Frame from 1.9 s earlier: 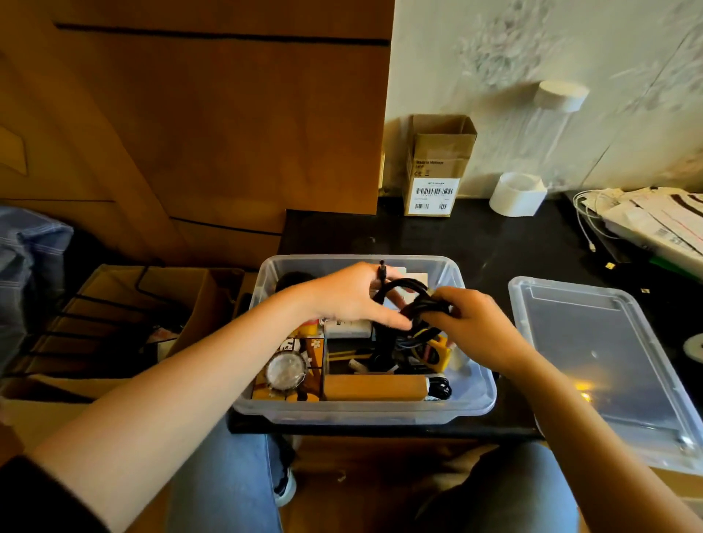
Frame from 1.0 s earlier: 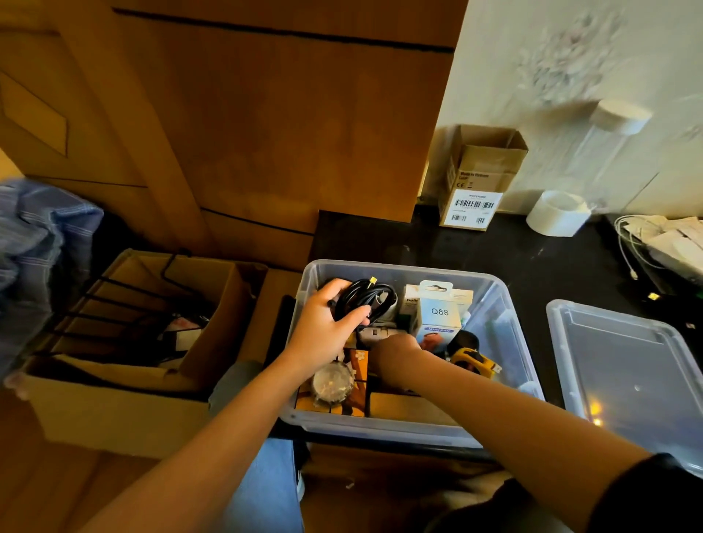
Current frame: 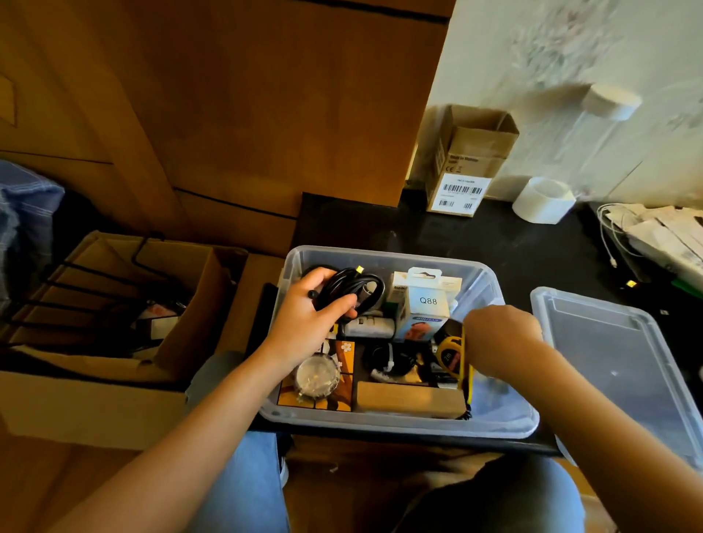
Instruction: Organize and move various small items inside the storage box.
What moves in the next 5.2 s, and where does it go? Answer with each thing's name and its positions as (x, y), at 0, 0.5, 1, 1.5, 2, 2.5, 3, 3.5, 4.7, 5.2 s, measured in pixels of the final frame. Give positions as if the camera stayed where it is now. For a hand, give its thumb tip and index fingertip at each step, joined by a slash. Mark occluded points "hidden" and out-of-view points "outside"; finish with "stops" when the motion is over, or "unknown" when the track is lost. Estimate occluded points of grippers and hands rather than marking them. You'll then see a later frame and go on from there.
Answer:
coiled black cable: (350, 290) (348, 290) (350, 288) (351, 290) (392, 307) (395, 323) (403, 337) (392, 335) (423, 334) (401, 352)
yellow tube with red cap: hidden hidden hidden (410, 359) (452, 400) (460, 413) stops
slim yellow and black utility knife: (467, 374) hidden hidden hidden hidden hidden hidden hidden (431, 372) (431, 372)
left hand: (353, 296)/(352, 284) (351, 296)/(352, 287) (353, 295)/(355, 283) (353, 298)/(356, 284) (395, 311)/(399, 301) (385, 321)/(385, 319) (403, 340)/(398, 342) (392, 327)/(388, 308) (420, 343)/(438, 319) (387, 369)/(387, 351)
right hand: (467, 339)/(471, 340) (380, 368)/(352, 356) (395, 378)/(386, 373) (403, 353)/(398, 350) (439, 363)/(449, 368) (403, 339)/(411, 326) (425, 363)/(434, 359) (423, 363)/(435, 365) (433, 334)/(428, 328) (459, 307)/(450, 308)

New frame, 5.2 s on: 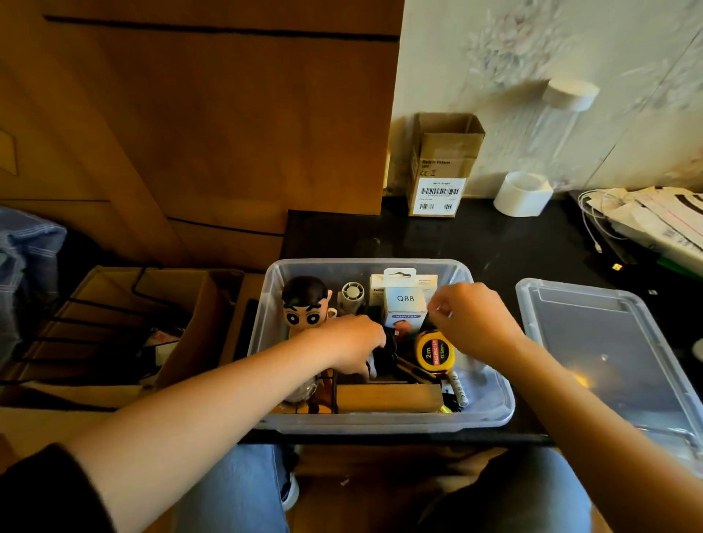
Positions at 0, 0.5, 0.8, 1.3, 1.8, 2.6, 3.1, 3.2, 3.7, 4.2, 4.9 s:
coiled black cable: (384, 354) (383, 352) (382, 352) (387, 344) (388, 351) (386, 332) (376, 342) (377, 343) (376, 341) (382, 342) (377, 361)
yellow tape measure: (434, 352) (434, 352) (434, 352) (434, 352) (434, 352) (434, 352) (434, 352) (434, 352) (434, 352) (426, 338) (401, 323)
left hand: (371, 371)/(371, 354) (363, 362)/(371, 353) (359, 356)/(357, 346) (390, 372)/(392, 377) (383, 352)/(390, 354) (381, 345)/(388, 318) (365, 382)/(363, 375) (360, 377)/(356, 373) (356, 353)/(360, 359) (373, 342)/(383, 343) (415, 343)/(416, 317)
right hand: (433, 304)/(426, 306) (447, 308)/(442, 315) (442, 344)/(445, 349) (444, 393)/(432, 372) (425, 346)/(435, 350) (399, 317)/(406, 319) (387, 372)/(381, 373) (390, 372)/(384, 382) (407, 375)/(413, 385) (417, 353)/(416, 357) (401, 330)/(406, 328)

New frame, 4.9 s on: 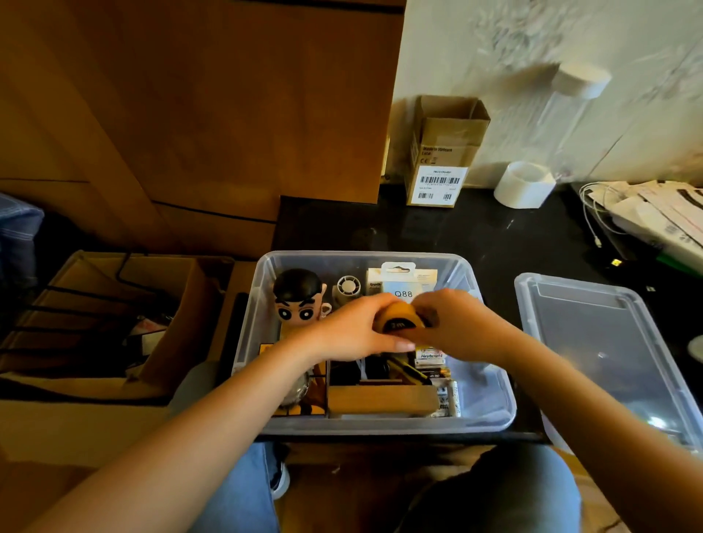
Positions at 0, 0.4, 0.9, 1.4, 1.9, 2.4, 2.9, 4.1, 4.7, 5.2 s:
yellow tape measure: (399, 321) (371, 308) (375, 316) (377, 317) (377, 316) (376, 315) (374, 317) (374, 317) (369, 307) (369, 308)
small black round bottle: (432, 317) (432, 317) (432, 317) (432, 317) (432, 317) (432, 317) (432, 317) (429, 363) (432, 368) (432, 368)
slim yellow and black utility knife: (409, 370) (409, 370) (409, 370) (409, 370) (409, 370) (409, 370) (409, 370) (409, 370) (399, 354) (437, 326)
left hand: (413, 343)/(415, 315) (384, 308)/(378, 288) (388, 314)/(380, 289) (388, 316)/(380, 288) (388, 317)/(380, 288) (387, 318)/(380, 290) (387, 318)/(379, 291) (383, 314)/(377, 288) (372, 301)/(368, 276) (375, 304)/(372, 282)
right hand: (399, 329)/(404, 326) (441, 353)/(440, 343) (442, 382)/(437, 375) (435, 348)/(429, 343) (419, 366)/(401, 356) (416, 366)/(408, 365) (414, 351)/(421, 359) (436, 360)/(435, 350) (393, 360)/(391, 326) (445, 348)/(447, 304)

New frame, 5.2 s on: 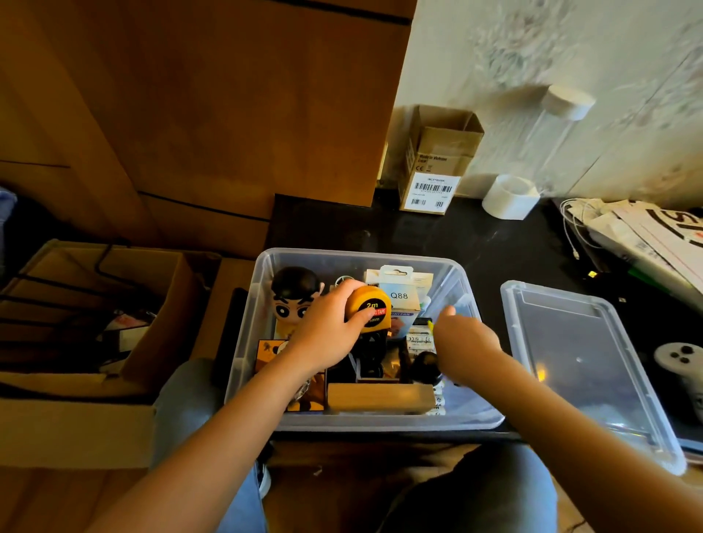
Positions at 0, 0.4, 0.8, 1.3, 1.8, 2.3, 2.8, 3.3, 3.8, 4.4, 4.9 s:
coiled black cable: (370, 352) (370, 352) (370, 352) (372, 330) (366, 325) (355, 332) (357, 332) (361, 339) (373, 341) (359, 349) (359, 349)
yellow tape measure: (369, 308) (371, 315) (392, 317) (417, 319) (416, 323) (418, 323) (419, 323) (417, 324) (420, 320) (423, 314) (429, 305)
yellow tube with red cap: hidden hidden hidden hidden (408, 366) (408, 366) (408, 366) (408, 366) (408, 366) (409, 381) (399, 317)
left hand: (374, 304)/(371, 282) (375, 309)/(374, 287) (381, 321)/(392, 294) (358, 356)/(371, 351) (362, 371)/(386, 367) (360, 361)/(382, 356) (351, 373)/(382, 367) (353, 370)/(354, 364) (374, 361)/(366, 352) (403, 382)/(397, 379) (395, 335)/(389, 342)
right hand: (439, 349)/(441, 307) (414, 356)/(413, 334) (387, 324)/(392, 304) (418, 330)/(428, 326) (414, 334)/(427, 330) (420, 334)/(433, 334) (419, 333)/(433, 334) (415, 339)/(434, 336) (416, 332)/(430, 326) (420, 327)/(432, 322) (429, 318)/(442, 318)

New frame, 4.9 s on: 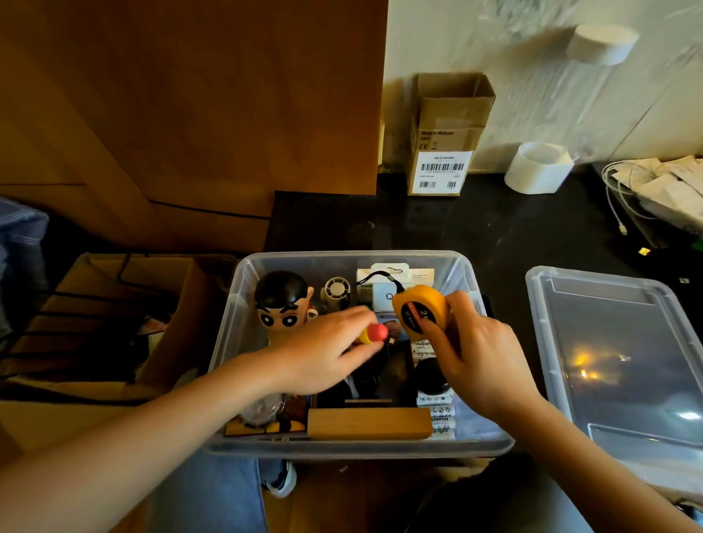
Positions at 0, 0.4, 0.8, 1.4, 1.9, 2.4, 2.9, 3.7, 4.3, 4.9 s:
yellow tape measure: (421, 310) (415, 315) (404, 338) (386, 346) (382, 350) (384, 348) (385, 348) (381, 355) stops
yellow tube with red cap: (369, 334) (352, 333) (343, 339) (337, 344) (341, 328) (345, 325) (346, 317) (366, 327) (386, 328) (398, 329)
left hand: (383, 345)/(376, 354) (360, 343)/(354, 316) (324, 321)/(329, 332) (319, 332)/(328, 333) (336, 319)/(330, 315) (351, 323)/(347, 324) (349, 316)/(346, 312) (388, 326)/(387, 331) (356, 365)/(366, 369) (369, 374)/(380, 370)
right hand: (420, 326)/(437, 324) (418, 328)/(431, 314) (410, 341)/(416, 322) (399, 342)/(387, 331) (376, 343)/(385, 329) (392, 336)/(386, 323) (395, 335)/(392, 320) (383, 328)/(379, 305) (393, 329)/(405, 333) (402, 322)/(409, 324)

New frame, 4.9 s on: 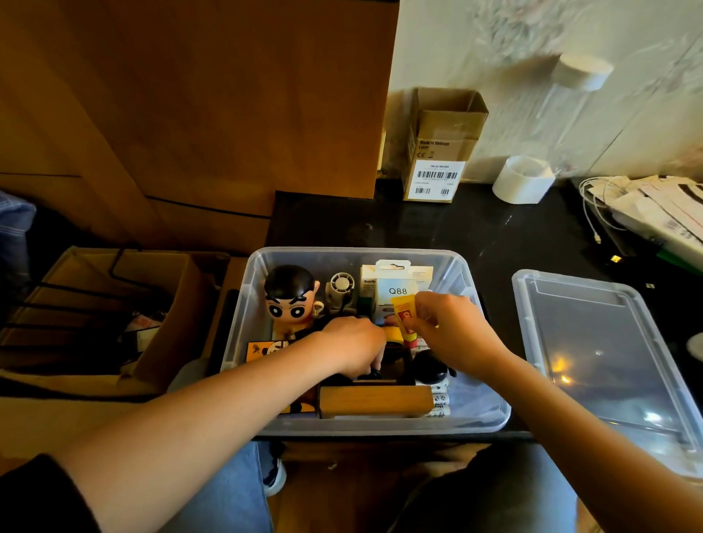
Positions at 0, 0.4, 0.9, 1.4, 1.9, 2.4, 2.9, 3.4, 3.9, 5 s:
yellow tube with red cap: (406, 316) (408, 310) (352, 298) (307, 271) (270, 273) (308, 287) (367, 296) (364, 301) (371, 326) hidden
clear tape roll: (273, 389) (273, 389) (273, 389) (273, 389) (269, 386) (367, 330) (403, 314) (388, 336) (391, 347) hidden
left hand: (371, 364)/(381, 361) (407, 342)/(407, 333) (353, 303)/(360, 305) (309, 272)/(324, 279) (277, 270)/(291, 269) (329, 296)/(335, 290) (396, 316)/(386, 310) (367, 306)/(377, 317) (357, 335)/(377, 348) (377, 345)/(372, 336)
right hand: (405, 314)/(411, 317) (404, 309)/(403, 309) (414, 364)/(407, 344) (409, 358)/(397, 332) (275, 408)/(234, 359) (363, 325)/(358, 332) (409, 314)/(403, 297) (393, 335)/(387, 326) (392, 333)/(389, 321) (384, 336)/(401, 333)

